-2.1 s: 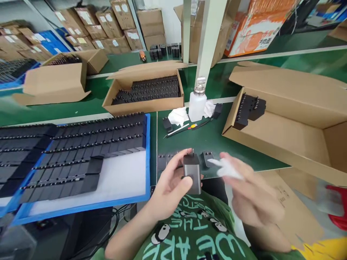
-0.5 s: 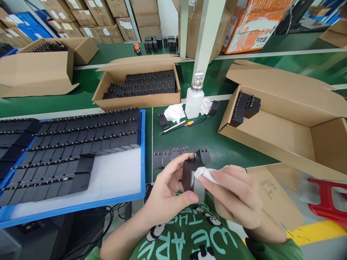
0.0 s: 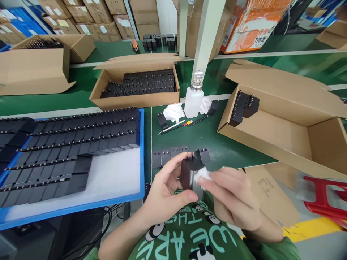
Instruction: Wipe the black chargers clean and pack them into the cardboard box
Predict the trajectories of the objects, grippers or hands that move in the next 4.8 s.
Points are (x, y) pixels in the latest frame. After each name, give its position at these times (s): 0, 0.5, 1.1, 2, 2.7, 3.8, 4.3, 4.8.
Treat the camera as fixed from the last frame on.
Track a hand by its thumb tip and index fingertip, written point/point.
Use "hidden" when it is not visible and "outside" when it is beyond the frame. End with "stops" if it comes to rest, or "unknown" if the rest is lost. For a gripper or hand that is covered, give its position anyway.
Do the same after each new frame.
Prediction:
white wiping cloth: (202, 176) (201, 175) (201, 169) (200, 187) (204, 159) (188, 172) (177, 170) (184, 171)
black charger: (191, 176) (190, 172) (189, 171) (189, 171) (177, 169) (180, 168) (171, 162) (176, 167)
left hand: (197, 197)/(188, 154) (198, 194)/(187, 154) (196, 188)/(186, 152) (187, 181)/(184, 151) (160, 150)/(186, 146) (162, 148)/(188, 146) (154, 147)/(180, 143) (160, 148)/(185, 146)
right hand: (216, 189)/(200, 184) (214, 186)/(199, 179) (213, 189)/(195, 180) (214, 192)/(197, 191) (213, 168)/(200, 161) (204, 190)/(187, 181) (195, 189)/(178, 181) (198, 190)/(181, 182)

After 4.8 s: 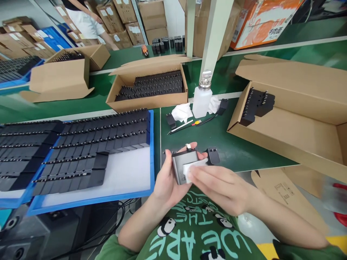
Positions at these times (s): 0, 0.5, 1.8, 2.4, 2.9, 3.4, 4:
white wiping cloth: (192, 170) (224, 161) hidden (247, 170) (221, 165) (224, 143) (164, 148)
black charger: (185, 165) (182, 165) (189, 159) (202, 154) (202, 150) stops
left hand: (169, 147)/(194, 146) (165, 145)/(192, 143) (206, 168)/(196, 139) (210, 167)/(207, 147) (182, 166)/(181, 145) (189, 177)/(200, 162) (193, 167)/(214, 164)
right hand: (207, 189)/(190, 180) (228, 170)/(214, 161) unknown

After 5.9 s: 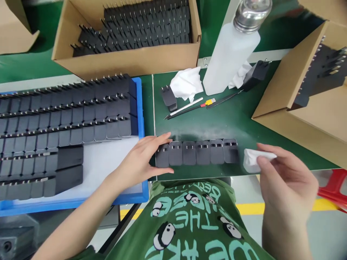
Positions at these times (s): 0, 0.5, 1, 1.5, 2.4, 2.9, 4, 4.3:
white wiping cloth: (255, 160) (225, 157) (199, 154) (195, 155) (190, 155) (176, 152) (173, 141) (171, 135)
set of three black chargers: (175, 154) (175, 152) (176, 153) (183, 153) (176, 153) (169, 153) (137, 189) (158, 185)
left hand: (172, 170)/(171, 133) (172, 159)/(173, 136) (175, 162)/(174, 135) (187, 167)/(189, 136) (169, 168)/(169, 140) (166, 168)/(166, 141) (58, 162)/(156, 151) (115, 146)/(168, 160)
right hand: (251, 158)/(256, 148) (179, 177)/(167, 167) (206, 163)/(195, 150) (203, 161)/(194, 149) (190, 172)/(179, 161) (171, 166)/(165, 163) unknown

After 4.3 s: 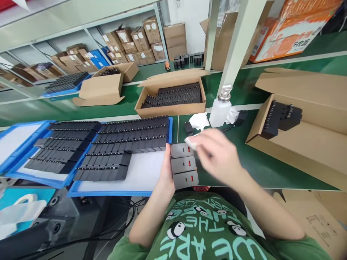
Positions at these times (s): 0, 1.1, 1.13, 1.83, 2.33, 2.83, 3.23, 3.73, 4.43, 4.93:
white wiping cloth: (191, 142) (199, 145) (199, 145) (199, 145) (199, 145) (199, 145) (199, 145) (199, 145) (199, 142) (224, 154)
set of three black chargers: (184, 165) hidden hidden (346, 132) (319, 149) outside (287, 131) stops
set of three black chargers: (220, 161) (220, 161) (220, 161) (220, 161) (220, 161) (220, 161) (222, 160) (226, 162) (182, 165) (178, 166)
left hand: (168, 142)/(189, 153) (170, 146)/(185, 141) (175, 146)/(187, 139) (241, 166)/(237, 145) (239, 168)/(234, 150) (232, 171)/(230, 151) (226, 172)/(224, 150) (234, 172)/(228, 154) (165, 142)/(188, 150) (164, 142)/(186, 151)
right hand: (199, 150)/(186, 150) (181, 180)/(173, 143) (183, 177)/(172, 143) outside/(342, 120) outside/(306, 131) outside/(343, 121) (293, 130)/(293, 122) (286, 134)/(316, 111) (205, 147)/(195, 140) (231, 155)/(216, 155)

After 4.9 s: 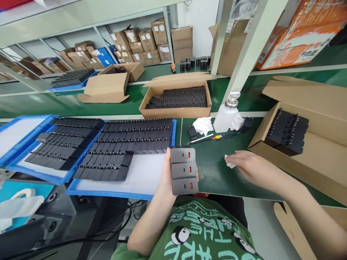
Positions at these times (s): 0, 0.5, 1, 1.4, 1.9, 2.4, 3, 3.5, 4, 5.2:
white wiping cloth: (229, 161) (240, 165) stops
set of three black chargers: (184, 171) (225, 145) (340, 132) (316, 133) (320, 131) (318, 131) (316, 131) stops
black charger: hidden hidden hidden hidden hidden hidden hidden (307, 124) (279, 210) (216, 200)
left hand: (170, 145)/(192, 156) (222, 142)/(226, 141) (282, 158)/(280, 147) (274, 157)/(276, 149) (270, 155)/(273, 147) (272, 154)/(275, 147) (273, 154)/(277, 147) (275, 152)/(277, 146) (286, 221)/(314, 196) (233, 226)/(224, 190)
right hand: (236, 162)/(221, 161) (224, 171)/(220, 140) (336, 128)/(341, 118) (315, 132)/(317, 126) (306, 136)/(306, 128) unknown

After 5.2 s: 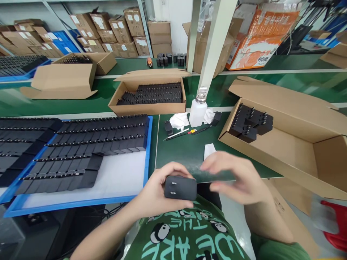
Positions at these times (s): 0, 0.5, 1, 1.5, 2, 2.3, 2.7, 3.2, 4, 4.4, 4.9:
black charger: (181, 188) (159, 191) (152, 191) (160, 196) (162, 197) (162, 197) (162, 198) (163, 199) (164, 198) (164, 197) (167, 199)
thin black scraper strip: (203, 129) (204, 131) (206, 133) (199, 167) (201, 167) (201, 167) (202, 168) (202, 169) (203, 169) (185, 176) (188, 171)
left hand: (193, 208)/(188, 178) (173, 219)/(169, 184) (169, 218)/(163, 181) (179, 231)/(172, 184) (180, 235)/(172, 185) (181, 235)/(173, 186) (181, 235)/(173, 186) (181, 237)/(173, 188) (182, 236)/(174, 187) (185, 216)/(173, 182) (186, 211)/(175, 183)
right hand: (215, 176)/(210, 170) (186, 135)/(187, 132) (198, 137)/(198, 133) (190, 178)/(185, 171) (191, 178)/(186, 171) (191, 179)/(186, 173) (192, 180)/(186, 173) (192, 180)/(187, 175) (196, 180)/(191, 175) (176, 188)/(174, 187) (176, 193)/(178, 187)

